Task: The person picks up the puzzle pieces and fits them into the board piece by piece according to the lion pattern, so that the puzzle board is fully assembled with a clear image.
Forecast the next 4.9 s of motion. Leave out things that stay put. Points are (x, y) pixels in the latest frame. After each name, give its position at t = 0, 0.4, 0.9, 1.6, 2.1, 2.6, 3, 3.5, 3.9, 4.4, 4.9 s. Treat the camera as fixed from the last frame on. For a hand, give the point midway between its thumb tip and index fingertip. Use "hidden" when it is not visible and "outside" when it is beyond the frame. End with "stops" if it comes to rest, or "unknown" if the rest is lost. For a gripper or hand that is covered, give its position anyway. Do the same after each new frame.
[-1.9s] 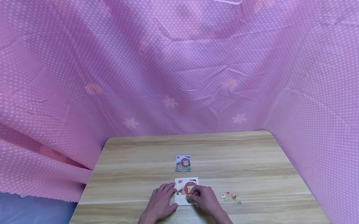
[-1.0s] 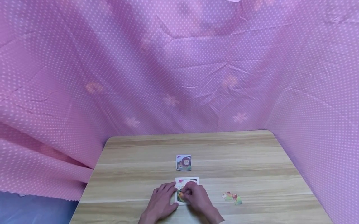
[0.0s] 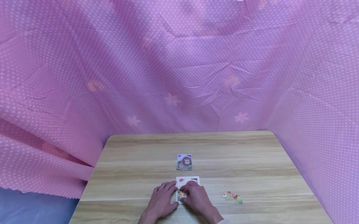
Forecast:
green and yellow puzzle piece: (228, 195) (228, 195) (228, 195) (228, 195) (228, 196) (227, 196) (227, 196) (228, 196) (228, 194) (218, 194) (207, 197)
right hand: (178, 194) (178, 195) (184, 194) (199, 194) (211, 193) (219, 193) (222, 195) (223, 196) (223, 193) (213, 192) (204, 194)

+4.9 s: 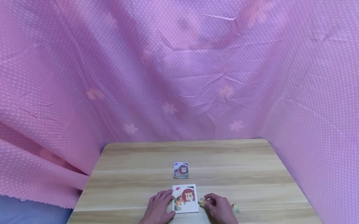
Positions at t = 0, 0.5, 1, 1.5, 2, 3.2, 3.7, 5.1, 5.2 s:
green and yellow puzzle piece: (203, 202) (197, 204) (192, 210) (188, 211) (187, 210) (180, 196) (179, 196) (185, 205) (185, 205)
left hand: (173, 205) (174, 207) (174, 209) (174, 209) (174, 209) (171, 196) (171, 196) (175, 208) (175, 208)
right hand: (201, 201) (194, 203) (189, 207) (186, 209) (186, 207) (178, 197) (177, 198) (207, 204) (209, 204)

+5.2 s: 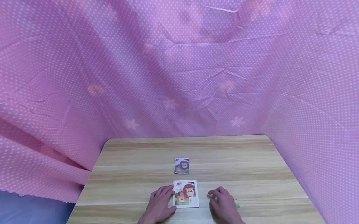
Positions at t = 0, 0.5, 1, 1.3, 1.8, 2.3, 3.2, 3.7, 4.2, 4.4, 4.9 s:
green and red puzzle piece: (237, 203) (234, 200) (232, 197) (230, 196) (229, 196) (227, 195) (216, 199) (203, 198) (197, 197) (194, 196) (191, 196)
left hand: (174, 199) (172, 192) stops
right hand: (207, 196) (213, 191) (220, 193) (224, 194) (225, 195) (224, 195) (215, 195) (203, 196) (197, 195) (195, 194) (192, 194)

